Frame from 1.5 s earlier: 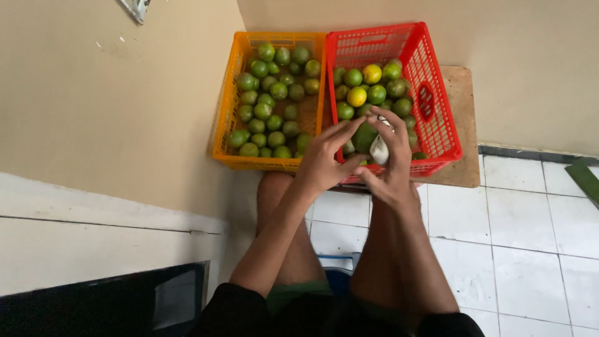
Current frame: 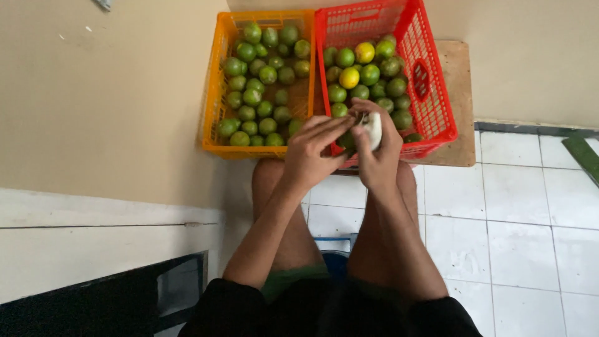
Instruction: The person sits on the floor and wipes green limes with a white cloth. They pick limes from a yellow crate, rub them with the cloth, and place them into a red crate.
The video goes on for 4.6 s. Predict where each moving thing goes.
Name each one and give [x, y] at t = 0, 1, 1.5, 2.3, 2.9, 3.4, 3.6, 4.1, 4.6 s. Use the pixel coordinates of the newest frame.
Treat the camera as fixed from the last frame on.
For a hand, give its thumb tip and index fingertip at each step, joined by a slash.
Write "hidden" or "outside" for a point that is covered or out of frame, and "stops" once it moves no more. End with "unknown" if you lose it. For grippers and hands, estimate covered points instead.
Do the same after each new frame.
white cloth: [373, 129] [380, 136] [389, 155] [388, 143] [391, 79] [412, 67] [401, 100] [419, 104] [393, 128]
dark green lime: [348, 137] [351, 140] [360, 155] [344, 136] [379, 77] [374, 94] stops
green lime: [296, 127] [296, 127] [296, 127] [296, 127] [296, 127] [296, 127] [293, 130] [277, 114] [374, 135]
left hand: [351, 148]/[356, 118] [356, 155]/[352, 119] [353, 166]/[359, 138] [348, 154]/[345, 123] [288, 120]/[273, 107] [301, 134]/[292, 116] [297, 137]/[294, 119] [291, 118]/[274, 94] [381, 149]/[373, 114]
right hand: [356, 123]/[354, 106] [364, 129]/[362, 113] [379, 160]/[369, 124] [361, 145]/[369, 118] [377, 91]/[382, 63] [388, 67]/[402, 49] [382, 105]/[411, 76] [425, 102]/[451, 93] [422, 137]/[381, 103]

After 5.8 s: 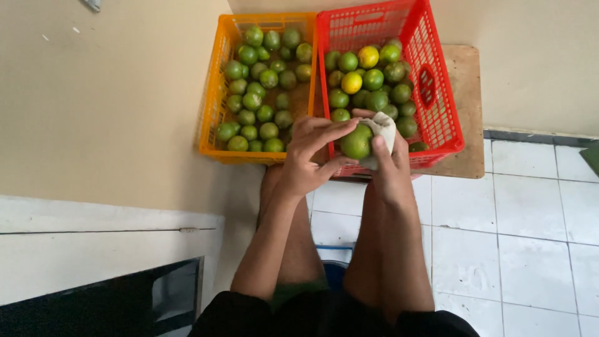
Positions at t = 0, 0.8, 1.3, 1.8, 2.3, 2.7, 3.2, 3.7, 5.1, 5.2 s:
white cloth: [383, 131] [383, 132] [383, 145] [377, 152] [384, 136] [372, 152] [380, 134] [379, 151] [377, 130] [377, 130]
green lime: [357, 141] [362, 147] [361, 153] [358, 149] [368, 157] [362, 152] [355, 146] stops
left hand: [361, 164]/[354, 125] [367, 162]/[361, 132] [364, 162]/[366, 146] [363, 158]/[356, 133] [369, 169]/[368, 146] [361, 156]/[361, 137] [355, 158]/[346, 134] [360, 155]/[353, 136] [362, 160]/[349, 123] [359, 159]/[350, 121]
right hand: [378, 134]/[361, 117] [393, 138]/[370, 108] [376, 147]/[364, 115] [352, 159]/[360, 130] [387, 140]/[361, 123] [352, 154]/[358, 127] [371, 140]/[354, 118] [364, 155]/[369, 117] [383, 138]/[357, 118] [383, 138]/[358, 120]

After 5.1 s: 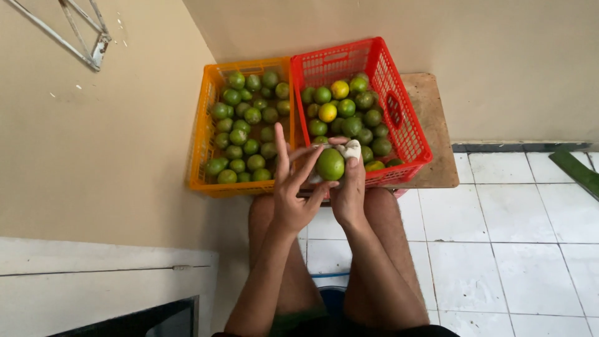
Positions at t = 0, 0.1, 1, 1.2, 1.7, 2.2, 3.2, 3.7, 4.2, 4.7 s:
white cloth: [349, 151] [349, 151] [361, 158] [355, 165] [347, 158] [336, 160] [321, 158] [352, 148] [321, 145] [326, 147]
green lime: [329, 164] [329, 165] [342, 172] [339, 171] [330, 161] [317, 154] [305, 168] [279, 144] [307, 147] [309, 157]
left hand: [339, 178]/[321, 146] [336, 178]/[322, 145] [344, 183]/[342, 154] [334, 180]/[339, 157] [327, 176]/[329, 148] [320, 167]/[313, 146] [305, 176]/[299, 154] [280, 157]/[263, 134] [321, 165]/[299, 138] [316, 169]/[300, 142]
right hand: [355, 157]/[331, 143] [355, 157]/[332, 144] [365, 164]/[350, 137] [355, 169]/[343, 140] [342, 156]/[335, 134] [333, 154]/[325, 145] [310, 158]/[300, 141] [354, 153]/[354, 127] [316, 148]/[314, 119] [334, 139]/[318, 127]

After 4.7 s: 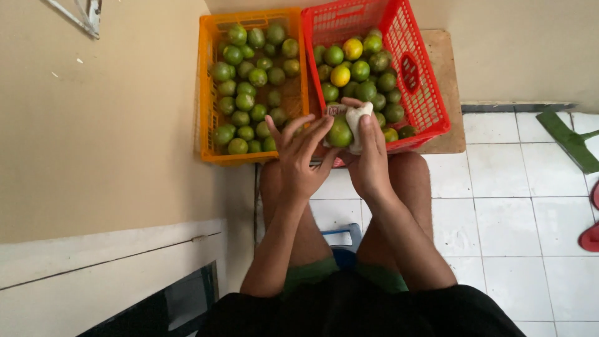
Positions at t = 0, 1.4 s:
white cloth: [357, 122] [377, 144]
green lime: [339, 132] [359, 150]
left hand: [344, 144]/[333, 117] [358, 152]/[364, 135]
right hand: [367, 115]/[347, 100] [375, 149]/[359, 112]

